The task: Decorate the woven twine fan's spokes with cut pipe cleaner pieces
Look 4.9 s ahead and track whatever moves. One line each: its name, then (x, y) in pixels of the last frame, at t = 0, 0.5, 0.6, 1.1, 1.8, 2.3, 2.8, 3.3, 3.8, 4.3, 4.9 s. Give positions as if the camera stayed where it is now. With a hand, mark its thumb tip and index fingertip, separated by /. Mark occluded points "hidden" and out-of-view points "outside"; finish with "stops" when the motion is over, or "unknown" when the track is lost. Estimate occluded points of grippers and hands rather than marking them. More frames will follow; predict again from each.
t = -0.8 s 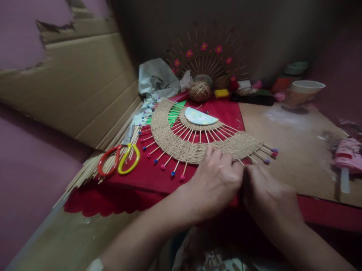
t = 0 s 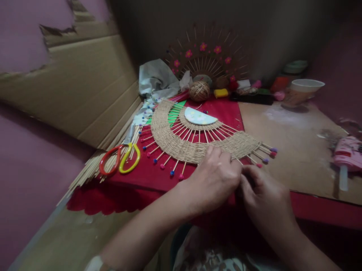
left hand: (234, 171)/(232, 172) (233, 166)/(229, 171) (232, 165)/(228, 170) (235, 173)/(228, 176) (232, 174)/(233, 177) (229, 173)/(234, 179) (228, 174)/(233, 182) (225, 176)/(233, 182) (231, 175)/(229, 182) (235, 176)/(228, 186) (246, 173)/(247, 184)
right hand: (242, 172)/(236, 175) (233, 168)/(230, 170) (234, 168)/(230, 169) (237, 175)/(231, 175) (233, 177)/(234, 175) (233, 171)/(236, 174) (233, 173)/(236, 177) (231, 177)/(235, 177) (231, 179)/(237, 177) (232, 176)/(242, 179) (234, 179)/(241, 178)

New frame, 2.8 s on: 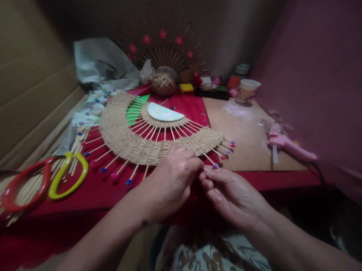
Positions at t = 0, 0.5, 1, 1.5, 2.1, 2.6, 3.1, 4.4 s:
woven twine fan with pipe cleaner tipped spokes: (156, 133) (156, 134) (156, 134) (158, 134) (160, 134) stops
left hand: (198, 171)/(203, 177) (195, 173)/(203, 178) (200, 171)/(200, 178) (204, 172)/(199, 183) (213, 166)/(216, 177) (202, 164)/(203, 170) (209, 168)/(206, 174) (209, 165)/(205, 170)
right hand: (202, 169)/(205, 173) (201, 173)/(205, 172) (202, 175)/(207, 172) (201, 172)/(210, 174) (204, 175)/(210, 172) (206, 173)/(208, 171) (208, 175)/(213, 170) (214, 166)/(215, 171)

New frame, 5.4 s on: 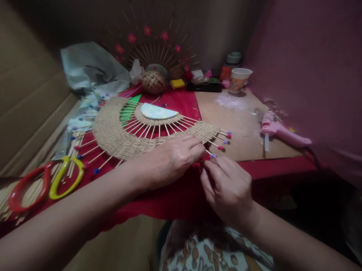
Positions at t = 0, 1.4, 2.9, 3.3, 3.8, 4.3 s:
left hand: (201, 156)/(197, 163) (201, 155)/(202, 162) (206, 152)/(209, 152) (209, 157)/(212, 157) (194, 144)/(201, 141) (164, 141)/(168, 136)
right hand: (205, 167)/(202, 166) (214, 164)/(209, 164) (212, 162)/(209, 162) (215, 162)/(210, 161) (211, 164)/(209, 165) (228, 154)/(222, 156)

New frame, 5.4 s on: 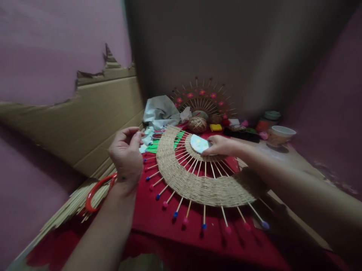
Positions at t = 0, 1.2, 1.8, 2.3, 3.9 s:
woven twine fan with pipe cleaner tipped spokes: (195, 164) (224, 83) (227, 100) (227, 97) (250, 95)
left hand: (141, 133)/(140, 130) (220, 118)/(217, 112) (203, 127)/(204, 126) (223, 144)/(217, 139) (203, 128)/(207, 145)
right hand: (202, 154)/(206, 148) (222, 120)/(223, 122) (233, 134)/(232, 132) (235, 134)/(236, 130) (220, 153)/(219, 151)

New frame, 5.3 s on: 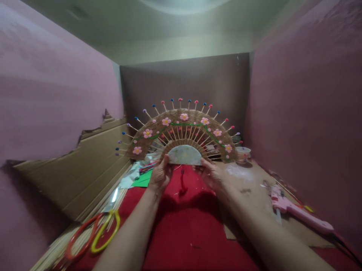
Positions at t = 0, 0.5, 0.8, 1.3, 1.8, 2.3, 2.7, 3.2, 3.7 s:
woven twine fan with pipe cleaner tipped spokes: (184, 133) (190, 133) (194, 132) (195, 133) (196, 133) (193, 134) (192, 135) (193, 135) (197, 121)
left hand: (169, 152)/(170, 150) (187, 165)/(190, 162) (197, 183)/(198, 177) (199, 191)/(198, 195) (209, 246)/(211, 250) (180, 162)/(181, 161) (178, 160)/(178, 165) (194, 177)/(195, 166) (195, 187)/(197, 189)
right hand: (201, 159)/(200, 158) (201, 158)/(198, 156) (204, 156)/(202, 156) (204, 157)/(204, 156) (204, 158)/(205, 155) (204, 160)/(204, 157) (202, 162)/(203, 160) (203, 161)/(205, 159) (208, 150)/(210, 148)

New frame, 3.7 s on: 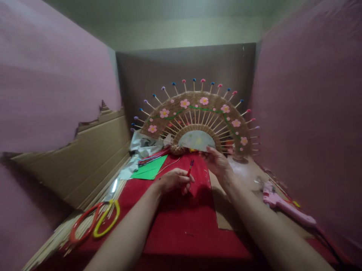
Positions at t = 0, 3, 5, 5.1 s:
woven twine fan with pipe cleaner tipped spokes: (196, 117) (187, 116) (153, 119) (154, 118)
left hand: (191, 182)/(193, 183) (209, 194)/(210, 194) (151, 147)/(150, 147) (151, 147)/(150, 147)
right hand: (205, 147)/(208, 145) (193, 139)/(195, 139) (182, 184)/(179, 184) (183, 184)/(178, 184)

